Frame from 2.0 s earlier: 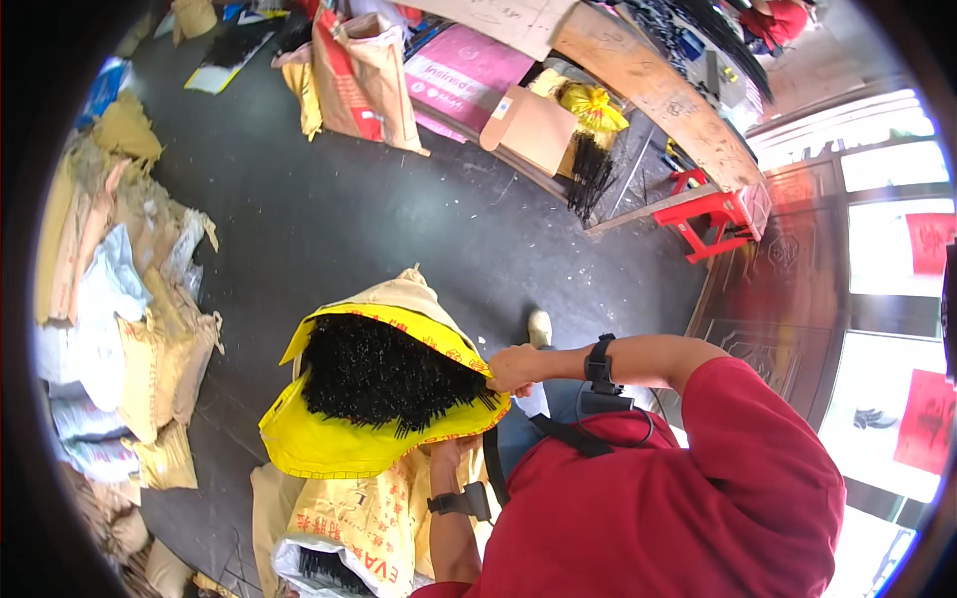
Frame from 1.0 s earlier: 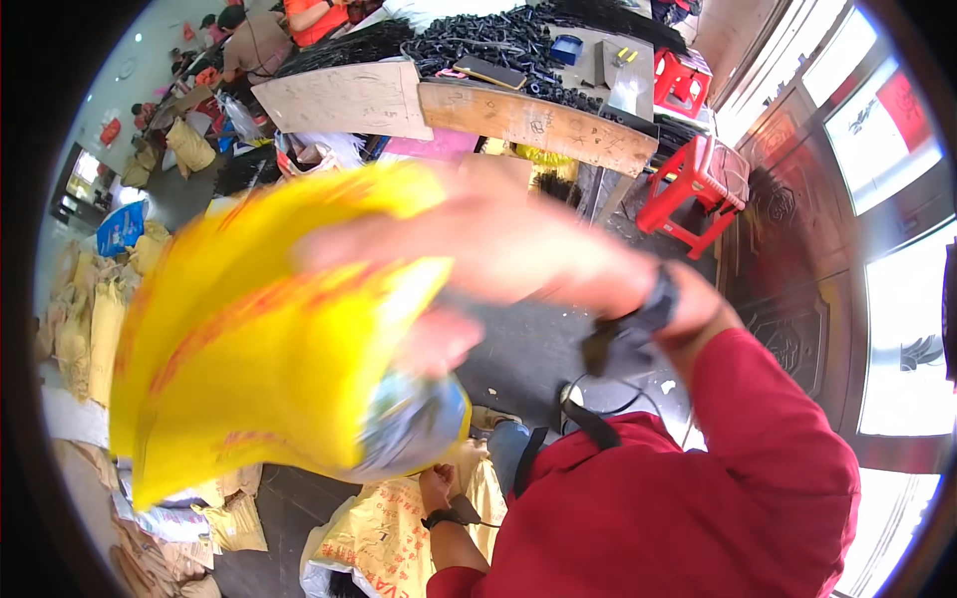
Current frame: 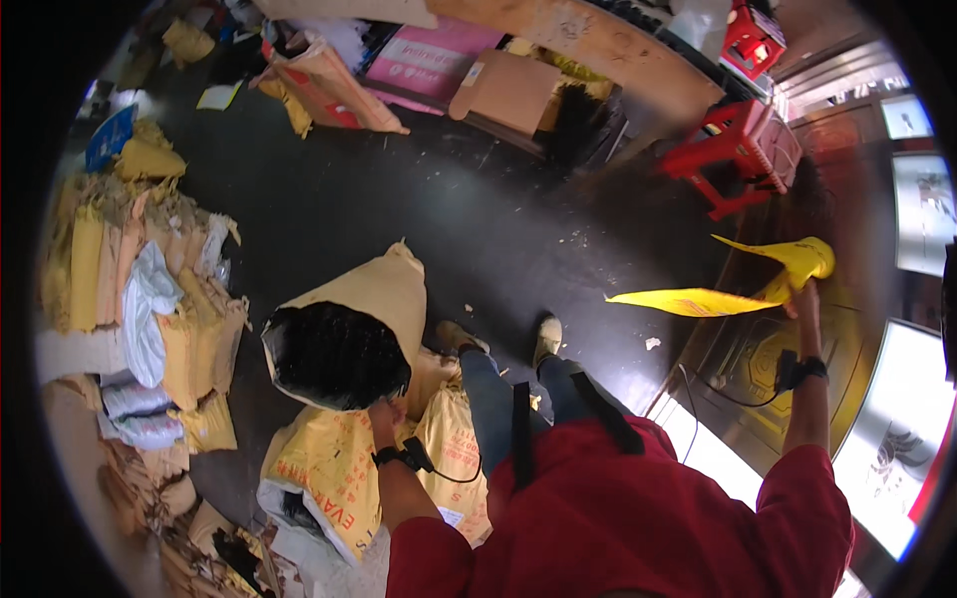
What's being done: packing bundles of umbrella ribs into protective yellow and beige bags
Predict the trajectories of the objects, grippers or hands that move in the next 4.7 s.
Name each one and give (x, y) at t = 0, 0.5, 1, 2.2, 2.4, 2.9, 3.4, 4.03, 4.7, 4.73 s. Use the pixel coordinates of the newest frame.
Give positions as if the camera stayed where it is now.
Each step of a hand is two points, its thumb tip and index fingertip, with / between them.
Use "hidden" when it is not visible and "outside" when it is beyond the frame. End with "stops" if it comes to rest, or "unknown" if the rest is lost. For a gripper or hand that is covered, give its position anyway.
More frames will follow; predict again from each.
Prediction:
bright yellow woven bag sleeve: (755, 284) (637, 235) stops
beige sack of black umbrella ribs: (350, 338) (335, 352) (288, 373) (285, 340) (288, 340) (273, 348) (280, 352) (272, 366) (261, 405) (253, 410)
left hand: (376, 398)/(386, 405) (357, 406)/(352, 405) (316, 394)/(329, 407) (278, 358)/(279, 355) (277, 356)/(282, 355) (292, 339)/(281, 327) (295, 317)/(296, 320) (296, 331)/(291, 326) (290, 319)/(280, 305) (291, 320)/(275, 299)
right hand: (783, 284)/(786, 281) (422, 290)/(428, 284) (293, 338)/(278, 332) (343, 296)/(335, 269) (363, 300)/(354, 283) (332, 329)/(320, 326) (343, 327)/(341, 327) (273, 319)/(271, 320) (207, 370)/(193, 374) (186, 369)/(167, 374)

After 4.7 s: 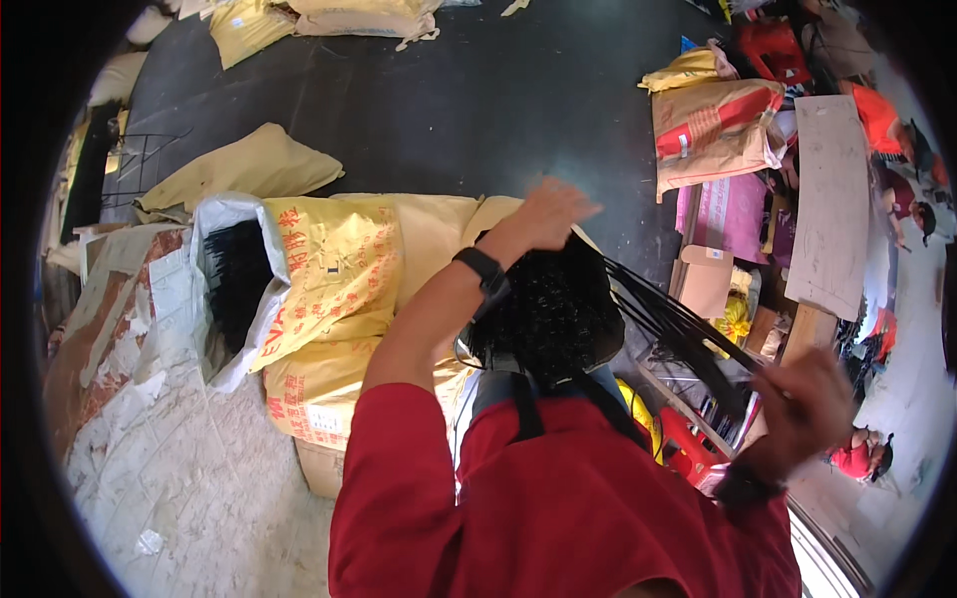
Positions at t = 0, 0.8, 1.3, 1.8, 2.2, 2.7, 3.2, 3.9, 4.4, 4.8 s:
beige sack of black umbrella ribs: (546, 296) (546, 296) (527, 278) (601, 257) (616, 253) (617, 257) (590, 243) (534, 272) (539, 278) (545, 272)
bundle of black umbrella ribs: (685, 329) (768, 371) (786, 314) (815, 315) (691, 313) hidden hidden hidden hidden hidden
left hand: (564, 233)/(590, 212) (646, 378)/(657, 331) (438, 299)/(432, 299) (506, 266)/(505, 266) (522, 254)/(525, 266) (510, 250)/(509, 273) (482, 253)/(475, 259) (426, 266)/(426, 261) (441, 261)/(443, 256) (477, 263)/(472, 252)
right hand: (741, 376)/(761, 372) (834, 403)/(816, 361) (843, 345)/(829, 325) (834, 333)/(829, 323) (654, 306)/(656, 289) (611, 281)/(616, 249) (600, 172)/(598, 153) (548, 249)/(547, 242) (540, 229)/(532, 214) (533, 222)/(517, 213)

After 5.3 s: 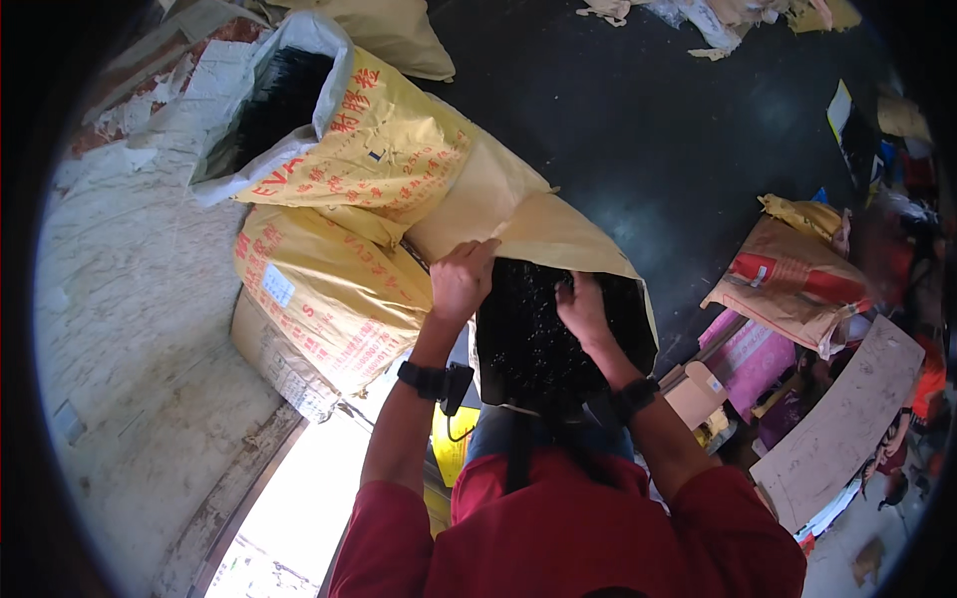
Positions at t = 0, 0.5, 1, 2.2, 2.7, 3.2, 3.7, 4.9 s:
left hand: (493, 256)/(497, 245) (492, 261)/(497, 252) (490, 257)/(495, 246) (527, 251)/(531, 241) (517, 259)/(520, 248) (490, 292)/(472, 308) (501, 281)/(480, 297) (466, 304)/(457, 321)
right hand: (567, 277)/(574, 250) (522, 277)/(532, 266) (529, 278)/(531, 266) (544, 278)/(544, 273) (582, 315)/(583, 281) (507, 317)/(510, 290) (544, 270)/(542, 264) (544, 301)/(542, 299)

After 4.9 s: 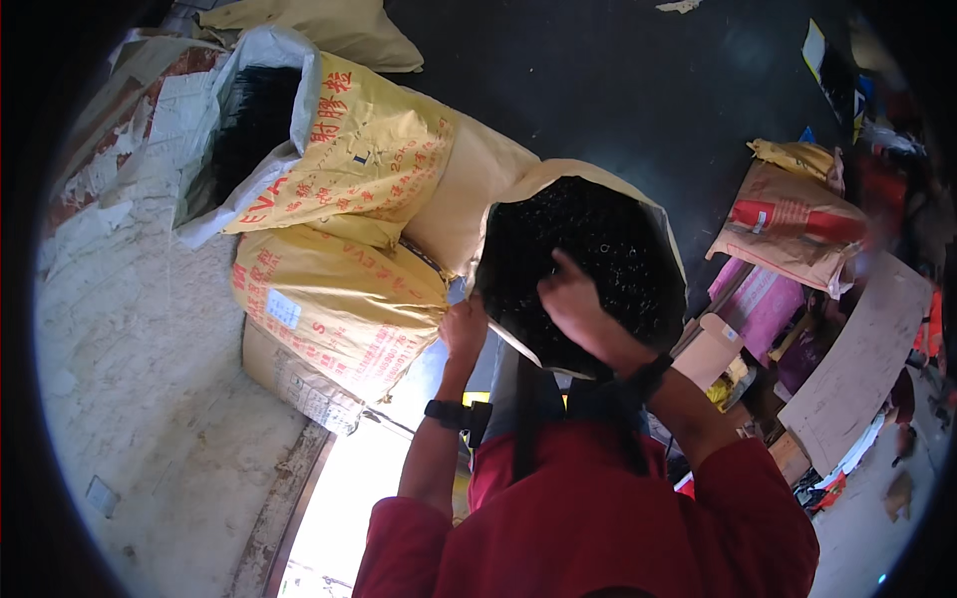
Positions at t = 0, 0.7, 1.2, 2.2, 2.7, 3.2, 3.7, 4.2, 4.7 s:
beige sack of black umbrella ribs: (580, 266) (575, 266) (589, 267) (589, 272) (592, 276) (585, 261) (565, 247) (575, 282) (578, 286)
left hand: (479, 294)/(472, 313) (501, 293)/(494, 316) (515, 295)/(508, 318) (517, 304)/(509, 322) (522, 308)/(513, 331) (510, 267)/(505, 301) (503, 290)/(482, 314) (526, 321)/(506, 340) (520, 336)/(495, 347)
right hand: (558, 279)/(556, 277) (570, 235)/(568, 229) (608, 215)/(606, 207) (631, 219)/(633, 218) (586, 262)/(587, 262) (691, 278)/(690, 282) (645, 259)/(658, 243) (702, 322)/(707, 310) (669, 307)/(676, 296)

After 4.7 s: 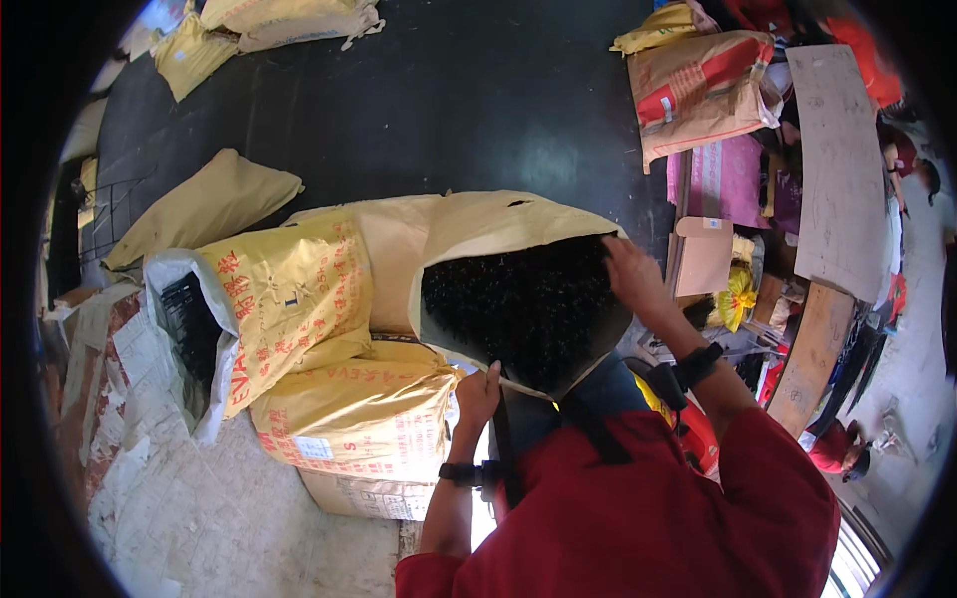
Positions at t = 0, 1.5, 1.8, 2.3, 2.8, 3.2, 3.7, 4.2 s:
beige sack of black umbrella ribs: (517, 293) (523, 285) (509, 287) (525, 277) (514, 277) (517, 273) (511, 264) (502, 251)
left hand: (499, 364)/(487, 385) (495, 346)/(492, 371) (493, 341)/(492, 366) (500, 335)/(499, 359) (495, 335)/(496, 356) (487, 335)/(496, 356) (478, 327)/(478, 351) (473, 338)/(471, 357)
right hand: (609, 257)/(609, 241) (584, 263)/(585, 251) (569, 275)/(564, 236) (577, 225)/(565, 215) (547, 274)/(520, 245) (556, 288)/(547, 254) (625, 245)/(626, 243) (582, 245)/(553, 207)

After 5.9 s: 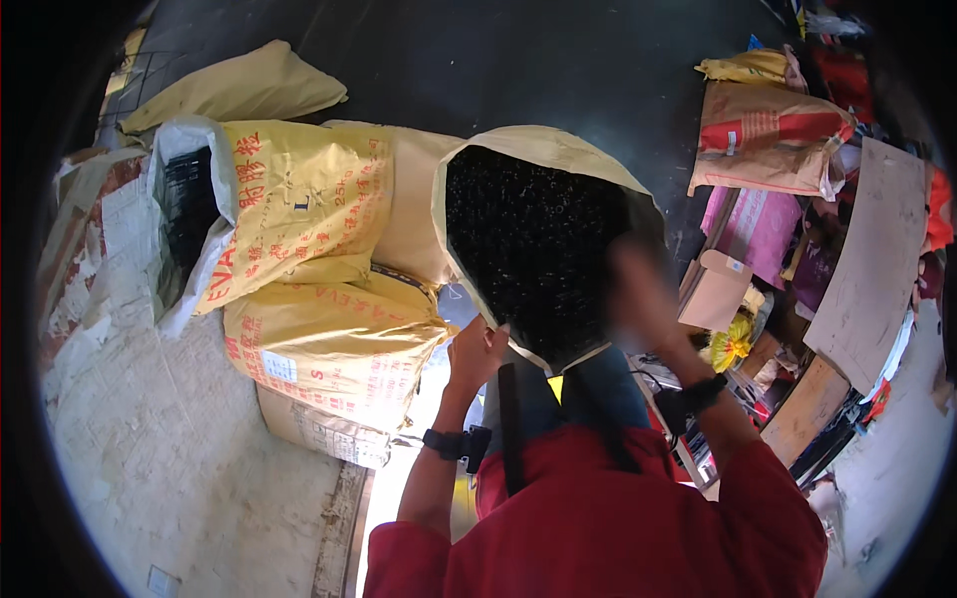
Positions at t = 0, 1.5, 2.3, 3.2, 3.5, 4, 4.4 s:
beige sack of black umbrella ribs: (544, 247) (563, 227) (587, 229) (578, 231) (580, 228) (578, 238) (579, 247)
left hand: (506, 324)/(493, 332) (462, 259)/(450, 266) (493, 231)/(484, 234) (440, 211)/(436, 216) (449, 219)/(442, 218) (451, 225)/(445, 225) (465, 233)/(450, 240)
right hand: (604, 294)/(614, 251) (526, 265)/(525, 259) (528, 286)/(530, 282) (479, 271)/(474, 264) (489, 264)/(480, 246) (519, 250)/(521, 250) (527, 216)/(531, 215)

